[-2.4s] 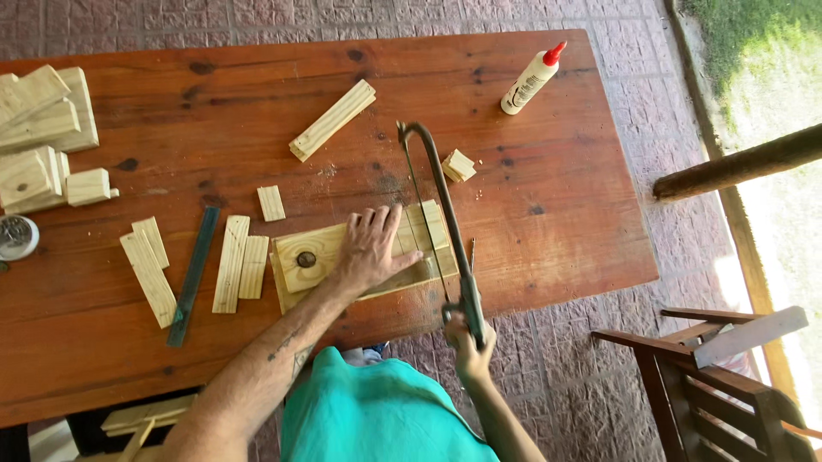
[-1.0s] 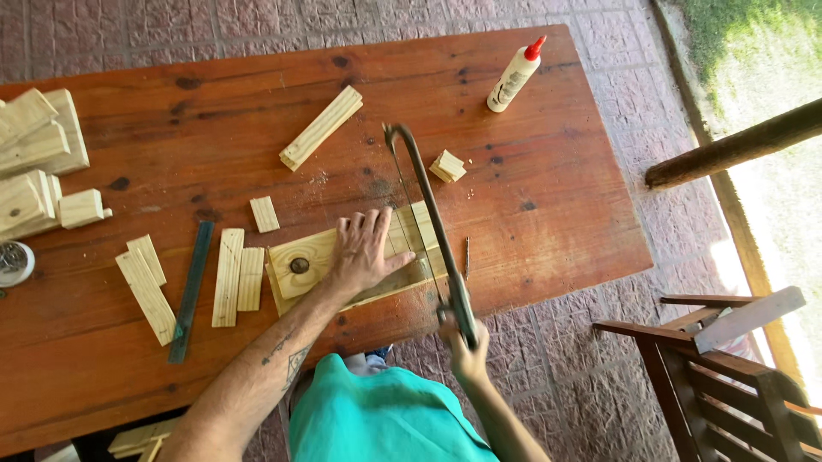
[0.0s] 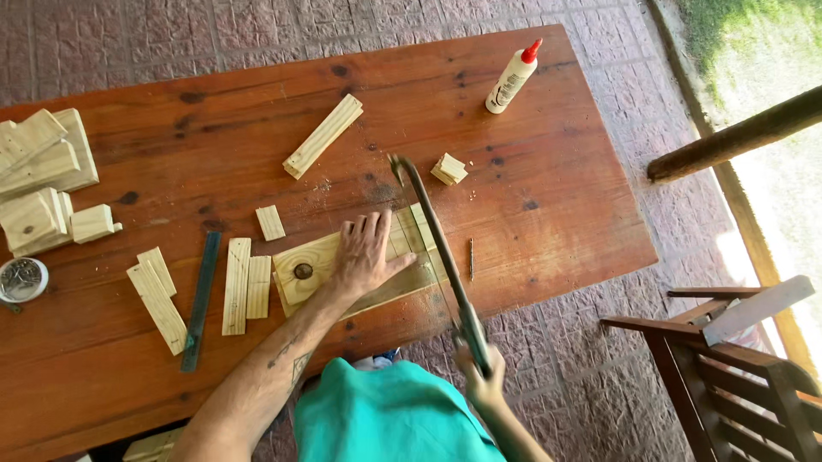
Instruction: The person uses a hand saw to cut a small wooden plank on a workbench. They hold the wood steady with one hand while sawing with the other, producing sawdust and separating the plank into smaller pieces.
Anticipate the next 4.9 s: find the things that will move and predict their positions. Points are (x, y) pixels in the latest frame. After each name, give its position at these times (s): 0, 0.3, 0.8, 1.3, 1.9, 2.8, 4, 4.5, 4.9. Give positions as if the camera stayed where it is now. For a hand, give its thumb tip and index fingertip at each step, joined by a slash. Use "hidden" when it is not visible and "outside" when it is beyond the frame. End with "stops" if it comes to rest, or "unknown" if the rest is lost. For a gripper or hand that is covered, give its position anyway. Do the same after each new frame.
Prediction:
metal hacksaw: (450, 267) (461, 291) (434, 229) (457, 291) (452, 273) (432, 222) (445, 238) (476, 287) (476, 288)
right hand: (463, 352)/(462, 366) (475, 380)/(471, 389) (442, 316)/(446, 335) (470, 383)/(469, 398) (470, 358)/(468, 377) (443, 309)/(445, 330) (456, 323)/(457, 337) (497, 376)/(501, 399) (495, 380)/(502, 409)

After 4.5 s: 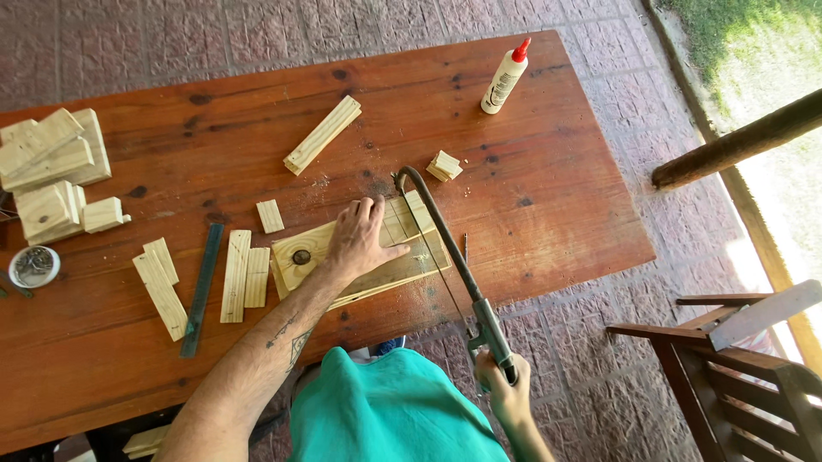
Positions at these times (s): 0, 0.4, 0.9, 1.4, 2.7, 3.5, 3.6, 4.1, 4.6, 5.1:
metal hacksaw: (464, 272) (461, 270) (469, 271) (456, 268) (441, 228) (429, 215) (440, 227) (445, 260) (451, 268) (461, 260)
pine plank with dark knot: (353, 240) (348, 230) (352, 247) (350, 254) (352, 244) (350, 249) (353, 257) (354, 257) (354, 255) (347, 248)
left hand: (410, 252)/(380, 197) (401, 234)/(382, 194) (402, 234)/(386, 234) (397, 251)/(386, 236) (393, 230)/(386, 225) (393, 233)/(387, 237) (393, 227)/(378, 241) (407, 268)/(383, 216) (408, 263)/(380, 210) (383, 223)/(375, 214)
right hand: (483, 359)/(487, 382) (478, 359)/(486, 389) (491, 366)/(507, 397) (481, 360)/(499, 389) (461, 316)/(468, 348) (451, 301)/(456, 328) (462, 315)/(468, 340) (459, 348)/(459, 362) (469, 359)/(471, 378) (477, 364)/(472, 374)

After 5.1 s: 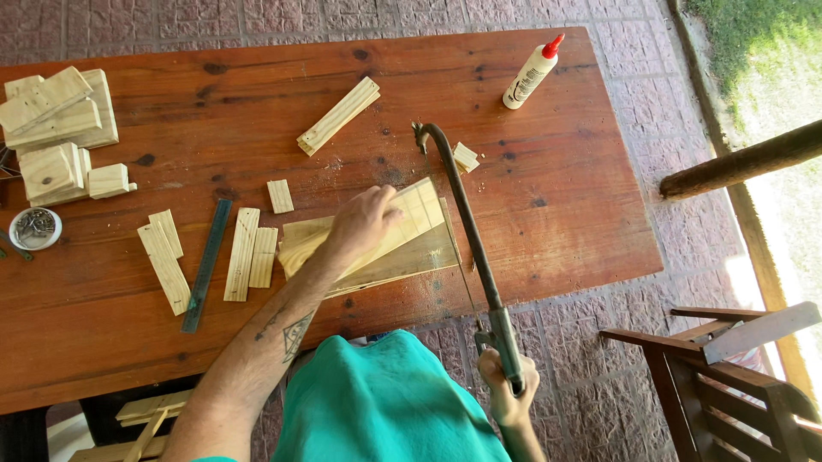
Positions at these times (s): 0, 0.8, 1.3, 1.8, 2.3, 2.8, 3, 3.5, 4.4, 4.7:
metal hacksaw: (479, 257) (503, 255) (481, 254) (466, 260) (457, 267) (467, 284) (462, 277) (453, 252) (448, 233) (455, 249)
pine plank with dark knot: (361, 235) (342, 240) (347, 242) (362, 241) stops
left hand: (400, 212)/(392, 201) (408, 220)/(366, 226) (407, 209)/(381, 215) (423, 234)/(404, 210) (421, 257)/(397, 201) (422, 258)/(399, 202) (419, 258)/(398, 202) (418, 251)/(397, 199) stops
right hand: (487, 363)/(482, 372) (495, 355)/(503, 377) (485, 356)/(474, 364) (473, 351)/(475, 374) (468, 357)/(472, 380) (478, 377)/(483, 401) (468, 370)/(474, 388) (455, 345)/(462, 364) (461, 324)/(461, 343) (463, 336)/(460, 347)

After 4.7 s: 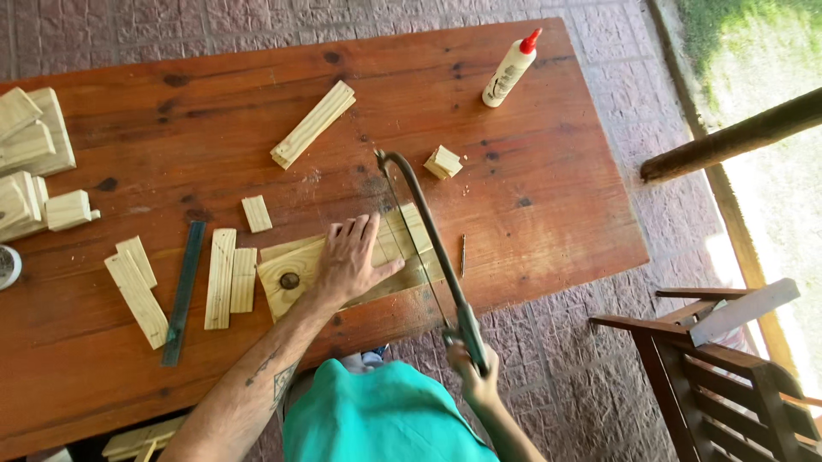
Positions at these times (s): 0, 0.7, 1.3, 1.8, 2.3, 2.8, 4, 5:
metal hacksaw: (443, 261) (436, 246) (455, 281) (447, 269) (438, 245) (430, 218) (438, 251) (433, 224)
right hand: (456, 351)/(454, 362) (447, 333)/(438, 326) (463, 371)/(472, 388) (456, 361)/(459, 374) (445, 335)/(442, 332) (437, 308)/(434, 308) (446, 343)/(451, 357) (437, 307)/(443, 327)

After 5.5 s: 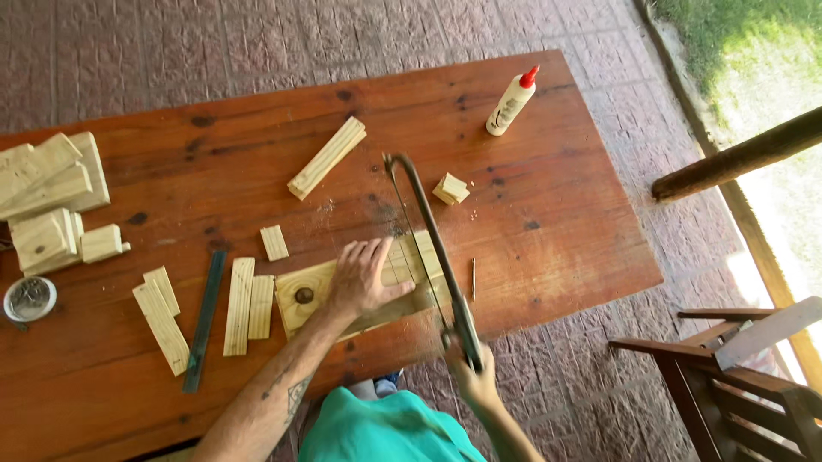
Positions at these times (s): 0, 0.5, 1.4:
metal hacksaw: (443, 261) (461, 302) (443, 271)
right hand: (451, 345)/(441, 341) (468, 391)/(481, 409) (449, 357)/(449, 368)

